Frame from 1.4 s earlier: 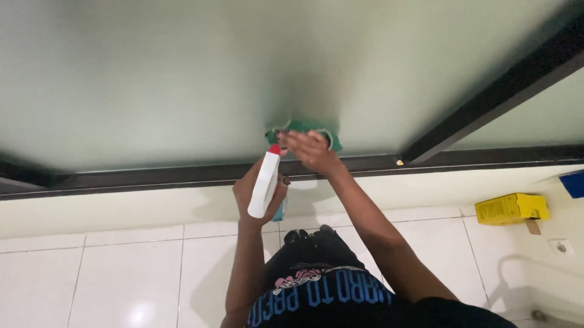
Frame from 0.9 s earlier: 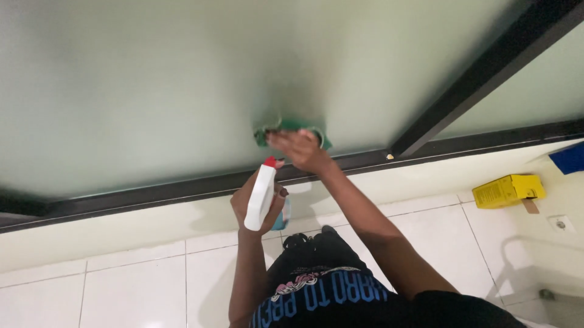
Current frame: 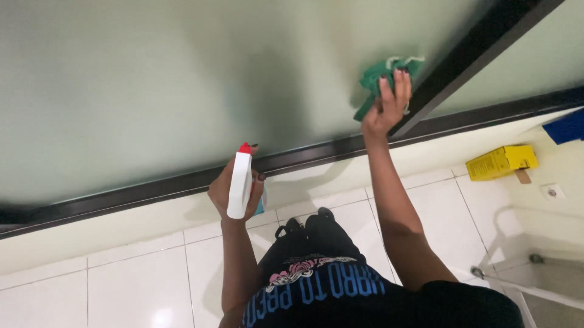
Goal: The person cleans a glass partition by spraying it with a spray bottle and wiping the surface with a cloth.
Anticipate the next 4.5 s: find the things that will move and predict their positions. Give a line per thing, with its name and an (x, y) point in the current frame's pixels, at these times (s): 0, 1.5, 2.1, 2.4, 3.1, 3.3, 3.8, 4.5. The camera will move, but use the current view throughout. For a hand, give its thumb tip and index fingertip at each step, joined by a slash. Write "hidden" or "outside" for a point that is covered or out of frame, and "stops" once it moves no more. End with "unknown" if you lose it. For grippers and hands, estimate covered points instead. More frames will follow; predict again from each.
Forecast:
spray bottle with white head and red nozzle: (241, 186) (260, 183) (260, 186) (253, 188) (250, 181) stops
green cloth: (385, 82) (381, 121) (366, 123) (333, 133) (424, 25) (259, 90) outside outside
left hand: (260, 174)/(249, 150) (280, 175)/(271, 151) (280, 175)/(272, 153) (275, 175)/(264, 154) (267, 174)/(261, 152) (266, 172)/(258, 149) (258, 176)/(250, 151) (266, 177)/(256, 153)
right hand: (372, 102)/(366, 88) (381, 118)/(396, 109) (364, 122)/(382, 114) (335, 139)/(334, 129) (387, 52)/(408, 23) (266, 95)/(244, 87) outside outside

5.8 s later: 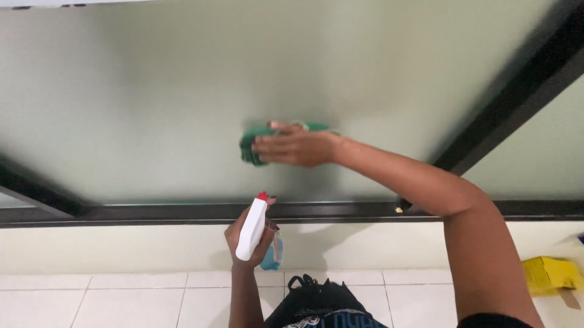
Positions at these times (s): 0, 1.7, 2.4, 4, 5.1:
spray bottle with white head and red nozzle: (254, 231) (266, 222) (273, 220) (275, 225) (269, 218)
green cloth: (278, 142) hidden (344, 126) hidden (463, 71)
left hand: (272, 219)/(263, 197) (286, 220)/(286, 195) (292, 216)/(292, 193) (289, 221)/(290, 197) (289, 215)/(288, 190)

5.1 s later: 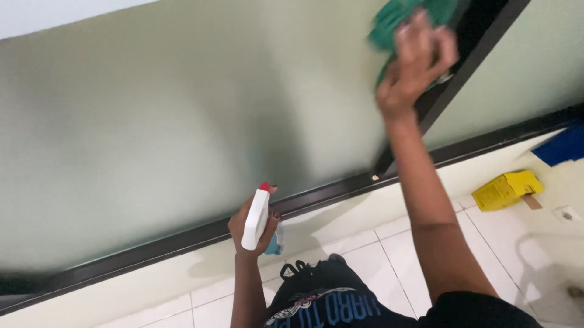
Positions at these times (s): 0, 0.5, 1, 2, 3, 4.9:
spray bottle with white head and red nozzle: (256, 220) (260, 221) (265, 219) (270, 229) (300, 188) (258, 151)
green cloth: (411, 35) (379, 66) (376, 107) (340, 168) (347, 150) hidden
left hand: (276, 213)/(269, 189) (275, 212)/(267, 190) (282, 213)/(274, 191) (286, 218)/(278, 195) (315, 172)/(305, 151) (272, 146)/(266, 120)
right hand: (390, 60)/(395, 43) (368, 90)/(368, 77) (375, 123)/(367, 120) (339, 175)/(328, 169) (347, 150)/(337, 140) unknown

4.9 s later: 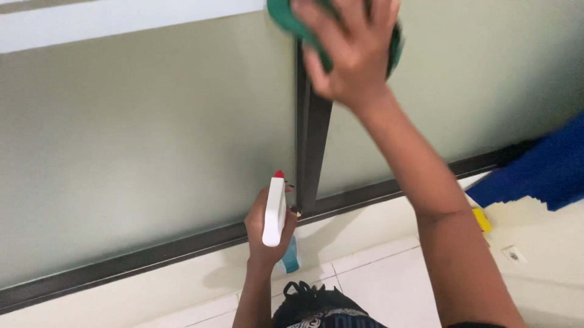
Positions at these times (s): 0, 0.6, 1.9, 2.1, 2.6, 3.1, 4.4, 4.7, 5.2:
spray bottle with white head and red nozzle: (276, 217) (278, 228) (243, 206) (257, 159) (286, 31) (200, 164) (213, 186) (208, 187) (211, 191)
green cloth: hidden (338, 109) (266, 59) (288, 128) (348, 90) (274, 5) outside (247, 106) (235, 64)
left hand: (291, 211)/(286, 185) (291, 221)/(282, 195) (259, 199)/(240, 172) (271, 150)/(260, 116) (316, 12)/outside (221, 147)/(204, 111) (226, 175)/(220, 150) (224, 173)/(214, 146) (226, 177)/(214, 151)

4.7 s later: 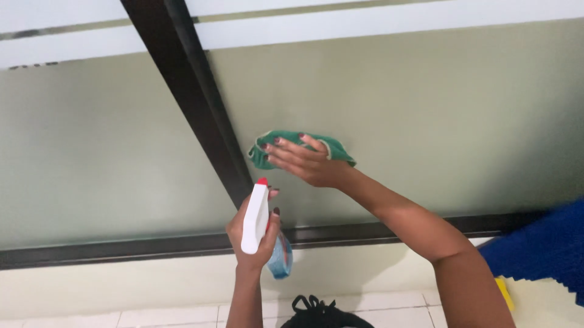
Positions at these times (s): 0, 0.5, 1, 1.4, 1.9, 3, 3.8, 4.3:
spray bottle with white head and red nozzle: (257, 224) (260, 228) (267, 221) (279, 211) (290, 215) (285, 226) (289, 223) (278, 224)
green cloth: (299, 149) (293, 114) (364, 84) (347, 126) (354, 111) (365, 91) (344, 37) (442, 45)
left hand: (273, 212)/(267, 187) (274, 215)/(266, 191) (283, 210)/(276, 184) (293, 202)/(288, 177) (304, 207)/(299, 183) (299, 215)/(293, 189) (304, 216)/(301, 193) (295, 216)/(288, 194)
right hand: (286, 155)/(270, 149) (281, 121)/(259, 114) (355, 99)/(353, 73) (340, 130)/(330, 116) (353, 118)/(342, 101) (355, 100)/(333, 90) (303, 74)/(283, 51) (326, 87)/(304, 76)

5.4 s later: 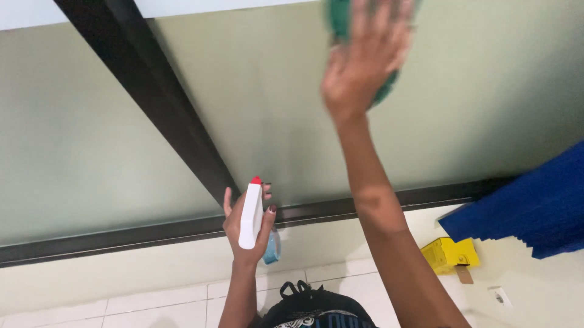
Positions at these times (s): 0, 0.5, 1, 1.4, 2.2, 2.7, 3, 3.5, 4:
spray bottle with white head and red nozzle: (252, 219) (249, 219) (246, 219) (278, 195) (302, 187) (260, 229) (253, 233) (245, 240) (241, 244)
green cloth: (370, 38) outside (310, 1) (348, 175) (345, 194) (342, 96) (356, 148) (315, 182) (306, 179)
left hand: (270, 207)/(259, 185) (269, 212)/(262, 186) (267, 208)/(255, 184) (297, 183)/(286, 159) (323, 183)/(314, 162) (283, 219)/(263, 194) (273, 221)/(253, 196) (265, 228)/(246, 204) (262, 232)/(246, 211)
right hand: (338, 43)/(362, 4) outside (267, 3)/outside (347, 174)/(361, 158) (350, 195)/(357, 177) (323, 118)/(328, 89) (346, 156)/(338, 151) (306, 191)/(294, 186) (293, 189)/(280, 185)

